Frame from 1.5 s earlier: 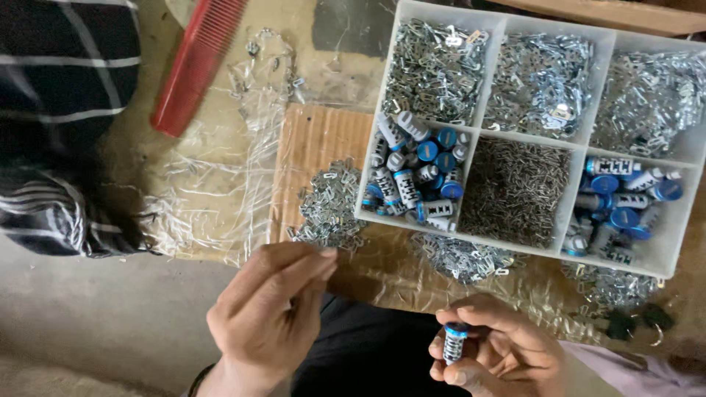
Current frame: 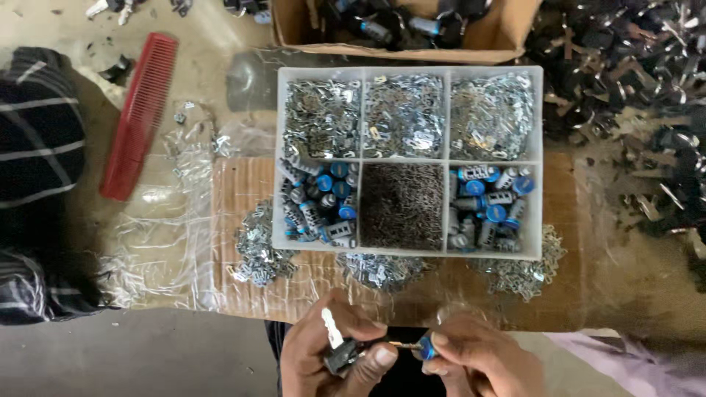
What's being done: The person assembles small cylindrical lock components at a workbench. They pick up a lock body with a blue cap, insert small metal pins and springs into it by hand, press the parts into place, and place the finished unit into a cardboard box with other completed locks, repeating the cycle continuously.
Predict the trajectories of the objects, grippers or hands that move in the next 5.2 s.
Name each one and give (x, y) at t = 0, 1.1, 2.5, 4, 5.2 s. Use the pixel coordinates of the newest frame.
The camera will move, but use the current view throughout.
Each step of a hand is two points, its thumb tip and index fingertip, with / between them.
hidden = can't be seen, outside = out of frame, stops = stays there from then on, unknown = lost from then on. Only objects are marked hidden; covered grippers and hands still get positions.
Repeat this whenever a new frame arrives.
grey lock cylinder with blue cap: hidden (544, 204) (459, 229) (460, 223) (462, 234)
left hand: (402, 346)/(385, 335) (406, 209)/(405, 196) (441, 229)/(430, 217) (428, 230)/(412, 225) (439, 228)/(401, 212)
right hand: (433, 329)/(430, 328) (567, 188)/(556, 161) (456, 244)/(464, 206) (464, 233)/(467, 192) (444, 245)/(474, 219)

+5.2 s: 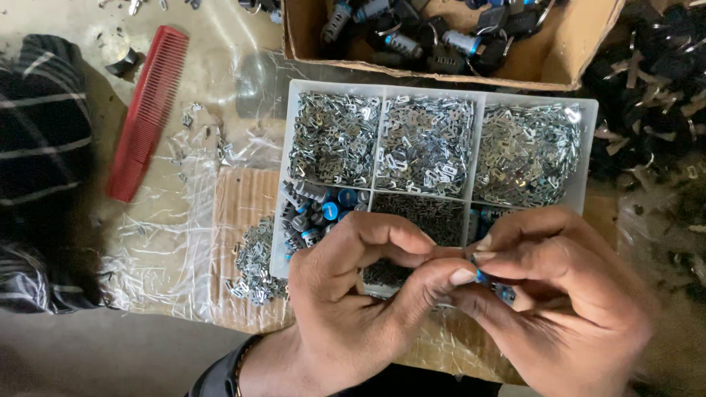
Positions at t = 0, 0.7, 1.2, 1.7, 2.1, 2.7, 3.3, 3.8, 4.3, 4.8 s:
grey lock cylinder with blue cap: (477, 273) (472, 245) (467, 258) (476, 242) (474, 247) (476, 245) (463, 259) (475, 247) (458, 264) (478, 244)
left hand: (451, 270)/(411, 246) (410, 247)/(427, 222) (436, 273)/(437, 254) (429, 256)/(436, 236) (435, 243)/(440, 221) (444, 257)/(441, 240) (449, 257)/(441, 229) (432, 271)/(434, 252) (433, 279)/(422, 256) (423, 254)/(427, 230)
right hand: (455, 281)/(492, 260) (472, 252)/(490, 218) (468, 275)/(485, 242) (477, 252)/(493, 214) (478, 255)/(493, 223) (479, 259)/(496, 220) (476, 264)/(484, 238) (480, 255)/(492, 222) (473, 270)/(477, 238) (477, 258)/(497, 223)

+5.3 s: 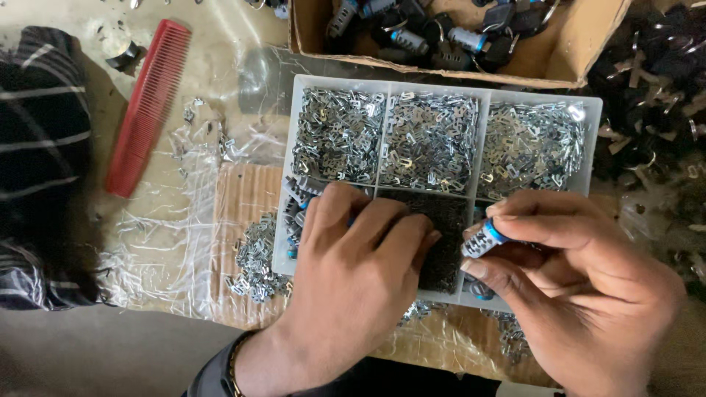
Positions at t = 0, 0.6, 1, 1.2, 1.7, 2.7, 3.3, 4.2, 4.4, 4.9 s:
grey lock cylinder with blue cap: (482, 238) (479, 245) (439, 277) outside outside outside (455, 387) (423, 393) (433, 390) (415, 394)
left hand: (427, 232)/(431, 213) (451, 263)/(447, 245) (412, 305)/(390, 273) (475, 301)/(493, 275) (564, 282)/(583, 263) (368, 359)/(376, 347) (339, 343)/(313, 294) (392, 393)/(387, 391) (412, 392)/(411, 390) (368, 362)/(359, 317)
right hand: (479, 258)/(501, 219) (480, 263)/(498, 227) (443, 275)/(460, 240) outside outside/(530, 393) outside (469, 378)/(461, 371) outside/(433, 364) outside/(449, 377) outside/(424, 381)

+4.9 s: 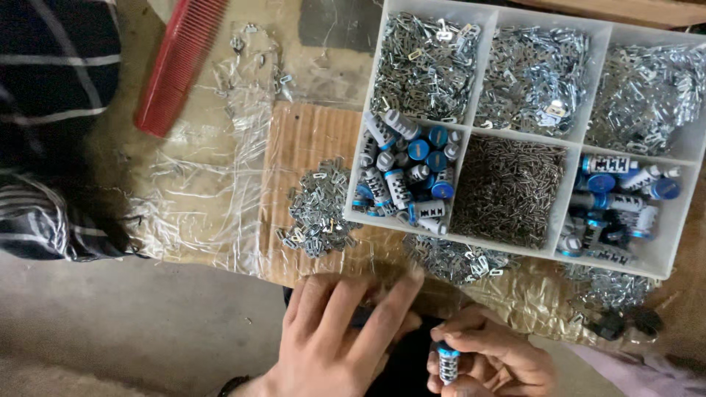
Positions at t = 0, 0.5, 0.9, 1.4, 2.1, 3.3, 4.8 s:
grey lock cylinder with blue cap: (448, 363) (452, 375) (459, 376) (487, 380) outside (469, 348) (466, 374)
left hand: (420, 326)/(411, 280) (379, 318)/(400, 294) (427, 386)/(419, 376) (507, 386)/(500, 385) (491, 328)/(512, 289) (454, 378)/(460, 363) (396, 326)/(415, 314)
right hand: (454, 388)/(458, 350) outside/(468, 360) outside/(471, 351) outside/(502, 358) (530, 389)/(514, 376) (475, 377)/(487, 335) (463, 395)/(475, 352)

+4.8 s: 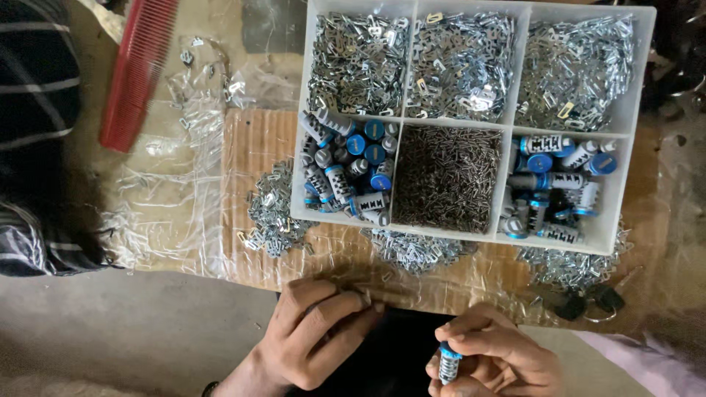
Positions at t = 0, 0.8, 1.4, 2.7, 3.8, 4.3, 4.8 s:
grey lock cylinder with blue cap: (449, 363) (432, 346) (505, 389) (455, 345) hidden hidden hidden
black-headed keys on a ring: (588, 302) (588, 302) (588, 302) (588, 302) (370, 364) hidden hidden
left hand: (371, 319)/(385, 306) (411, 376)/(428, 357) (460, 301)/(458, 245) (440, 372)/(443, 360) (420, 338)/(410, 345) (415, 191)/(420, 178) (430, 186)/(427, 170)
right hand: (448, 384)/(457, 340) (442, 366)/(442, 331) (518, 389)/(515, 367) (468, 363)/(472, 331) (433, 348)/(426, 331) (550, 208)/(544, 181) (505, 175)/(505, 140)

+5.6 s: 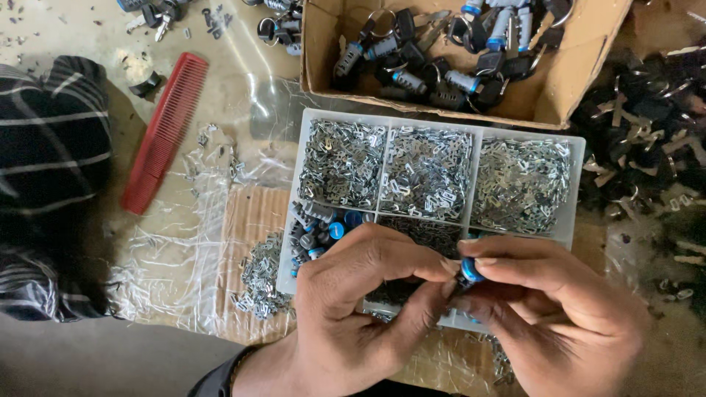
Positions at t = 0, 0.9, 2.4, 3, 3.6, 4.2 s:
grey lock cylinder with blue cap: (468, 273) (462, 279) (473, 260) (467, 285) (471, 284) (467, 274)
left hand: (440, 282)/(438, 264) (444, 281)/(431, 271) (419, 268)/(429, 242) (442, 283)/(418, 265) (442, 285)/(428, 272) (434, 282)/(424, 267)
right hand: (476, 295)/(486, 260) (469, 294)/(479, 260) (473, 279)/(490, 235) (467, 298)/(486, 272) (470, 293)/(493, 274) (473, 282)/(493, 257)

